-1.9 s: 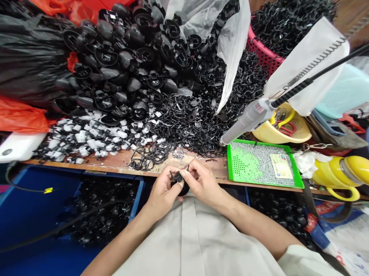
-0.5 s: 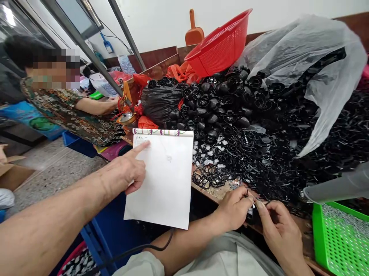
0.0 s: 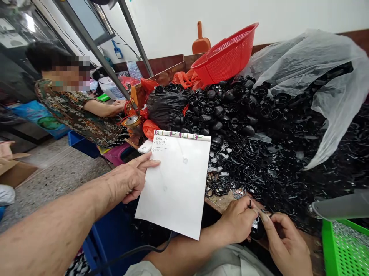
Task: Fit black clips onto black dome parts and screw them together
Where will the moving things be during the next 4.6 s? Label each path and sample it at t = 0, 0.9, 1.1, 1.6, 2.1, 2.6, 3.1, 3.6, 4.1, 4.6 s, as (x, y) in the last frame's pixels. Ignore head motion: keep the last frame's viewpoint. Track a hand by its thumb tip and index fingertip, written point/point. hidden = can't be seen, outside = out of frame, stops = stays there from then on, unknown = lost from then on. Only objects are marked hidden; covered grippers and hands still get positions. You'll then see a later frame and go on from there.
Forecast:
left hand: (255, 212)/(260, 217) (255, 209)/(260, 215) (253, 208)/(259, 215) (196, 169)/(202, 162) (179, 163)/(186, 153) (181, 162)/(186, 151) (178, 165)/(186, 151) (177, 163)/(184, 150) (176, 163)/(183, 149) (176, 162)/(187, 148)
right hand: (265, 222)/(267, 224) (265, 220)/(265, 223) (263, 219)/(264, 223) (220, 209)/(217, 179) (177, 183)/(182, 153) (174, 172)/(179, 145) (175, 171)/(179, 144) (174, 169)/(178, 142) (174, 168)/(179, 141) (191, 188)/(188, 170)

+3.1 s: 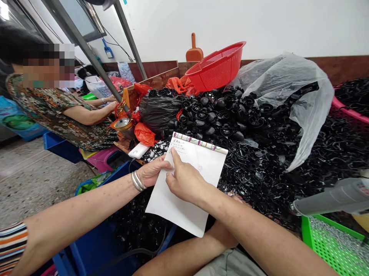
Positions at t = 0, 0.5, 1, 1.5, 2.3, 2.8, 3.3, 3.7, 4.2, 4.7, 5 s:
left hand: (173, 170)/(181, 156) (172, 168)/(179, 155) (171, 168)/(178, 154) (171, 167)/(182, 153) (177, 162)/(184, 156) (178, 164)/(185, 157) (177, 161)/(183, 156) (175, 160)/(184, 154) (175, 160)/(186, 153) (173, 168)/(185, 153) (174, 158)/(186, 154)
right hand: (171, 176)/(175, 149) (170, 174)/(174, 147) (170, 173)/(174, 146) (187, 194)/(184, 175) (171, 180)/(171, 155) (173, 179)/(173, 152) (173, 179)/(174, 153) (173, 179)/(173, 153) (172, 179)/(173, 153) (218, 232)/(204, 218) (212, 233)/(199, 219)

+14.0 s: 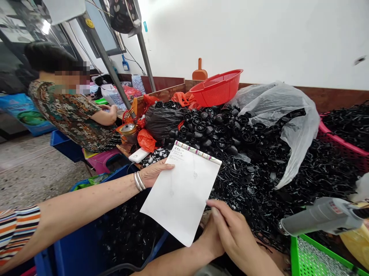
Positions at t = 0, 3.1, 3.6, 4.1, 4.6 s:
black plastic dome part: hidden (234, 232) (233, 229) (233, 225) (232, 221)
left hand: (182, 170)/(189, 173) (229, 217)/(232, 223) unknown
right hand: (217, 214)/(207, 205) (245, 260)/(245, 271) (229, 248)/(222, 228) (243, 234)/(235, 224) (250, 231)/(246, 227)

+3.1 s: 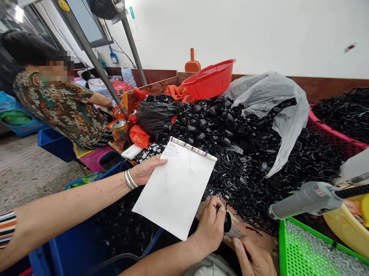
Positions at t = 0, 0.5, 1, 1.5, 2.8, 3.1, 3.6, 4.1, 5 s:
black plastic dome part: (226, 222) (225, 218) (225, 215) (225, 211) (213, 215) (211, 211) (211, 206) (216, 208) (219, 208)
thin black plastic clip: hidden hidden hidden hidden hidden hidden hidden (250, 180) (226, 201)
right hand: (236, 246)/(237, 256) (220, 237)/(214, 218) (235, 223)/(227, 213) (242, 219)/(238, 216) (250, 189)/(251, 191) (236, 203)/(237, 202) (231, 210)/(227, 207) (254, 189)/(248, 184) (232, 210)/(229, 201)

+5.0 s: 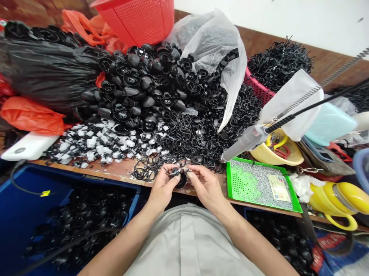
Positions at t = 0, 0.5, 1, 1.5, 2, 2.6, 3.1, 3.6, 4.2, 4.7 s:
black plastic dome part: (179, 179) (181, 178) (181, 188) (181, 188) (178, 195) (179, 188) (181, 184) (180, 189) (177, 194) (179, 192)
thin black plastic clip: (186, 169) (191, 171) (178, 178) (179, 181) (176, 185) (177, 181) (179, 178) (178, 182) (176, 187) (178, 183)
left hand: (181, 176)/(178, 169) (183, 176)/(178, 168) (183, 182)/(180, 177) (186, 186)/(182, 181) (176, 183)/(177, 185) (179, 178)/(178, 177) (178, 175)/(177, 174) (179, 177)/(178, 177) (177, 179)/(178, 182) (179, 179)/(177, 181)
right hand: (191, 176)/(188, 168) (198, 168)/(193, 164) (183, 175)/(187, 178) (187, 178)/(192, 184) (182, 182)/(188, 189) (200, 164)/(199, 163) (192, 179)/(190, 181) (186, 186)/(184, 187) (186, 190)/(184, 192) (203, 158)/(200, 155)

